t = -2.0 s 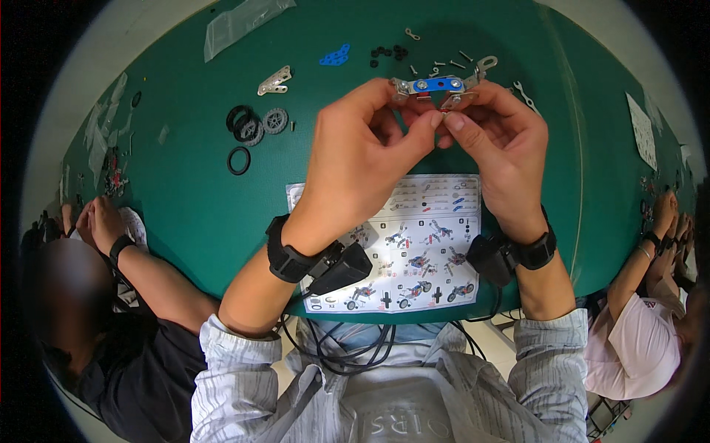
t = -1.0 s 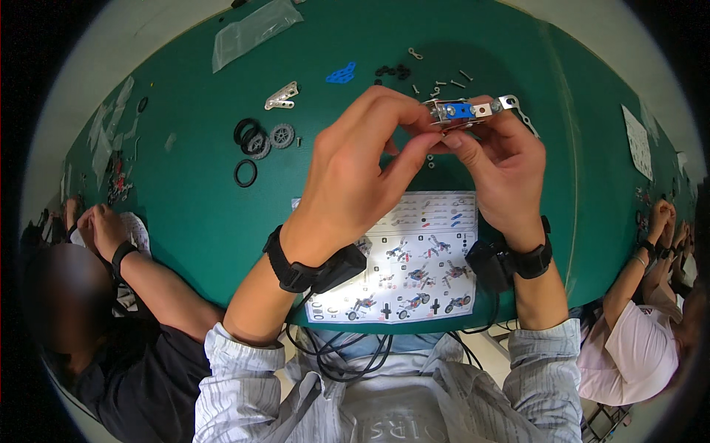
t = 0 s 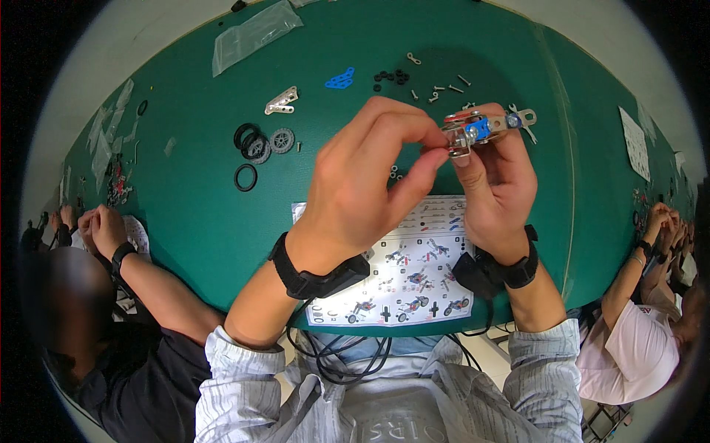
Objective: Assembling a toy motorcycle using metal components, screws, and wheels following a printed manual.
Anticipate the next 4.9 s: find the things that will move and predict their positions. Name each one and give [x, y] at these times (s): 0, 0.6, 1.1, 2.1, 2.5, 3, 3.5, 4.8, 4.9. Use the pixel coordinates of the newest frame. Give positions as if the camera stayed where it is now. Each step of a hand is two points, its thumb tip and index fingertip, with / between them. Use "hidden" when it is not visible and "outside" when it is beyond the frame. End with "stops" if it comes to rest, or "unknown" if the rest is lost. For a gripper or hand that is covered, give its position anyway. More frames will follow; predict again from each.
partly built metal toy motorcycle frame with blue and red plates: [477, 131] [480, 129] [478, 126] [457, 120] [452, 118] [451, 123] [473, 145] [476, 130] [476, 130]
left hand: [436, 155]/[428, 134] [434, 155]/[428, 136] [433, 153]/[429, 138] [425, 147]/[423, 127] [409, 146]/[412, 126] [405, 142]/[407, 126] [415, 151]/[413, 131] [421, 150]/[419, 133] [422, 150]/[420, 133]
right hand: [455, 152]/[456, 123] [460, 153]/[461, 119] [459, 156]/[461, 119] [447, 146]/[449, 124] [447, 148]/[445, 130] [466, 134]/[435, 131] [484, 144]/[449, 122] [465, 151]/[445, 125] [460, 152]/[446, 125]

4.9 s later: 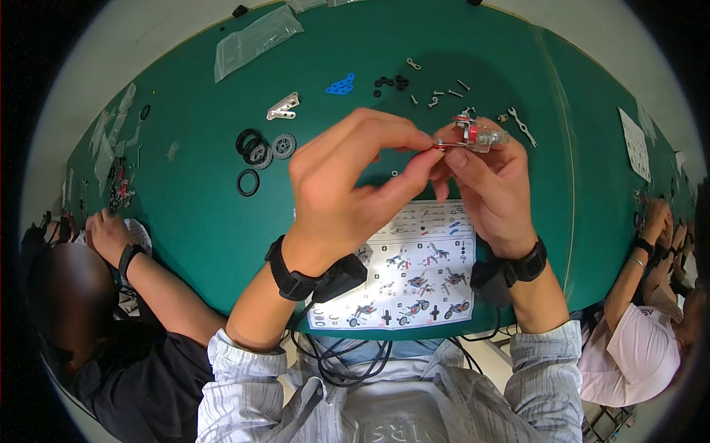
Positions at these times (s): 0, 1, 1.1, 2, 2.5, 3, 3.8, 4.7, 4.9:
partly built metal toy motorcycle frame with blue and red plates: [472, 135] [471, 146] [467, 143] [455, 130] [447, 118] [446, 127] stops
right hand: [457, 157]/[442, 130] [450, 165]/[455, 142] [448, 164]/[453, 142] [446, 149]/[442, 124] [442, 145]/[429, 127] [435, 151]/[424, 134] [444, 157]/[423, 144] [450, 151]/[422, 136] [451, 152]/[425, 137]

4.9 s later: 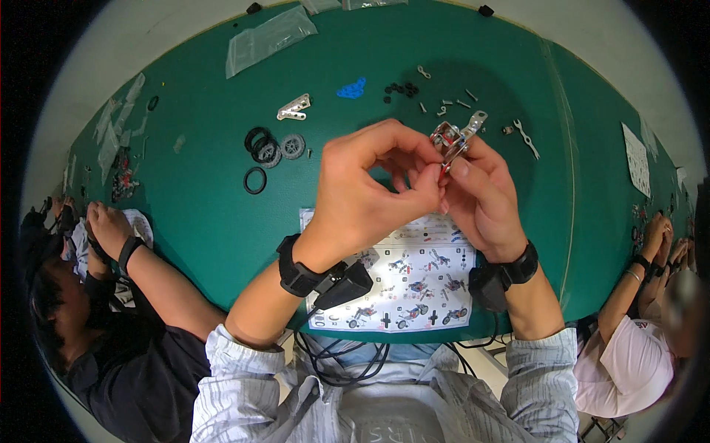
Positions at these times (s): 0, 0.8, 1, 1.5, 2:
left hand: [434, 174]/[431, 158] [439, 162]/[438, 160] [437, 158]/[437, 154] [436, 158]/[437, 150] [440, 169]/[436, 152]
right hand: [459, 161]/[435, 146] [466, 164]/[449, 149] [460, 163]/[445, 149] [465, 156]/[452, 146] [459, 153]/[457, 140]

